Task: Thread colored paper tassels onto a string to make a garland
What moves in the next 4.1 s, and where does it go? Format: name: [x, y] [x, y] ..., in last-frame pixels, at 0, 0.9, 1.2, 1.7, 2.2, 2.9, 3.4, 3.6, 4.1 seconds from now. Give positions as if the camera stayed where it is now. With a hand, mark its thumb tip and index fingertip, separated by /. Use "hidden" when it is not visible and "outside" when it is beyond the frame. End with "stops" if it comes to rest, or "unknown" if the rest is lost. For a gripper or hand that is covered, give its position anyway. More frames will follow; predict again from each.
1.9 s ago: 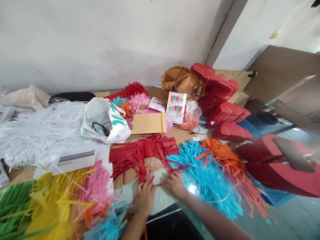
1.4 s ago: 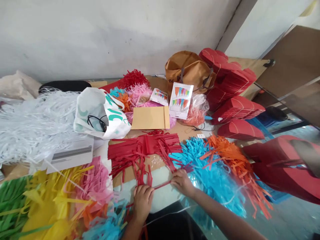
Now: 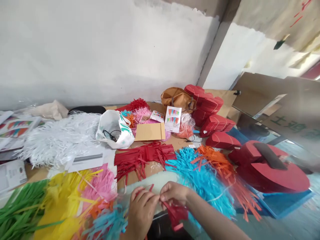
red paper tassel: [169, 209] [150, 205] [152, 204] [153, 225] [151, 237] [152, 232] [151, 230] outside [148, 231]
left hand: [155, 197]/[160, 198] [145, 191]/[147, 197] [151, 186]/[152, 191] [153, 202]/[153, 203] [154, 210]/[155, 213] [154, 206]/[156, 210] [154, 208]/[157, 214] [154, 209]/[157, 215] [154, 213]/[155, 215]
right hand: [160, 199]/[159, 202] [159, 173]/[156, 172] [155, 181]/[153, 181] [156, 204]/[153, 209] [158, 205]/[158, 213] [158, 208]/[158, 213] [155, 205]/[156, 209] [156, 207]/[156, 212] [157, 207]/[159, 213]

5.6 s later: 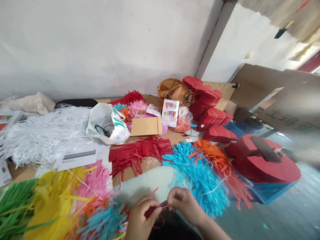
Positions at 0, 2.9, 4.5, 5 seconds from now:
red paper tassel: [156, 212] [154, 212] [127, 231] outside
left hand: [161, 205]/[160, 208] [148, 201]/[148, 197] [112, 238]/[118, 237] [77, 227]/[83, 215]
right hand: [166, 200]/[168, 203] [207, 177]/[204, 183] unknown

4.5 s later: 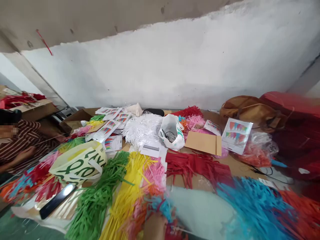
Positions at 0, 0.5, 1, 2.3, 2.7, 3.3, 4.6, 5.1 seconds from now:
red paper tassel: [173, 232] [191, 229] stops
pink paper tassel: [154, 173] [154, 173] [154, 173] [140, 173] [197, 184] [206, 186] [219, 212] [208, 203]
left hand: [166, 225]/[169, 229] [145, 196]/[148, 190] [136, 200]/[135, 193] [134, 161]/[134, 165] [197, 170]/[193, 173] [201, 170]/[198, 174] [206, 216]/[213, 215] [192, 211]/[201, 202]

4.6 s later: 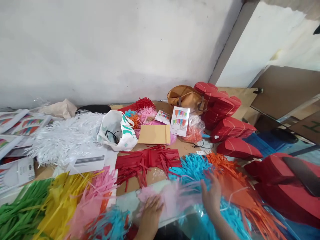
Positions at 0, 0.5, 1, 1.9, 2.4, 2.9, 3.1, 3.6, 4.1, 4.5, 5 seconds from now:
pink paper tassel: [170, 198] [161, 195] [158, 197] [159, 199] [159, 200] [157, 200] [161, 199] stops
left hand: [159, 209]/[165, 204] [146, 213]/[155, 197] [150, 215]/[153, 196] [150, 201]/[150, 203] [149, 201]/[149, 206] [148, 200]/[146, 197] [152, 201]/[155, 199] [155, 203]/[157, 199] [152, 203]/[156, 200] [154, 206]/[159, 204] [151, 201]/[153, 204]

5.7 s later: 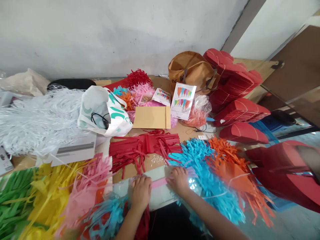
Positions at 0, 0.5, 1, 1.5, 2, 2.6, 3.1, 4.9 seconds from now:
pink paper tassel: [159, 183] [159, 183] [160, 183] [159, 183] [159, 183] [161, 184] [160, 186] outside
left hand: [150, 184]/[151, 184] [154, 188]/[156, 187] [149, 189]/[152, 189] [150, 186]/[151, 189] [156, 186]/[159, 185] [154, 186]/[158, 187] [151, 190]/[154, 191] outside
right hand: [167, 179]/[169, 176] [163, 182]/[163, 182] [170, 179]/[171, 179] [168, 178]/[172, 179] [162, 181]/[164, 184] [163, 183]/[164, 185] [168, 183]/[170, 184] outside/[144, 237]

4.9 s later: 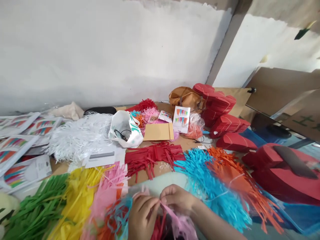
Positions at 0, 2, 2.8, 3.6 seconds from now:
pink paper tassel: [175, 220] hidden [167, 229] [166, 226]
right hand: [161, 201]/[161, 201] [163, 183]/[162, 184] [172, 204]/[169, 201] [169, 203]/[170, 204]

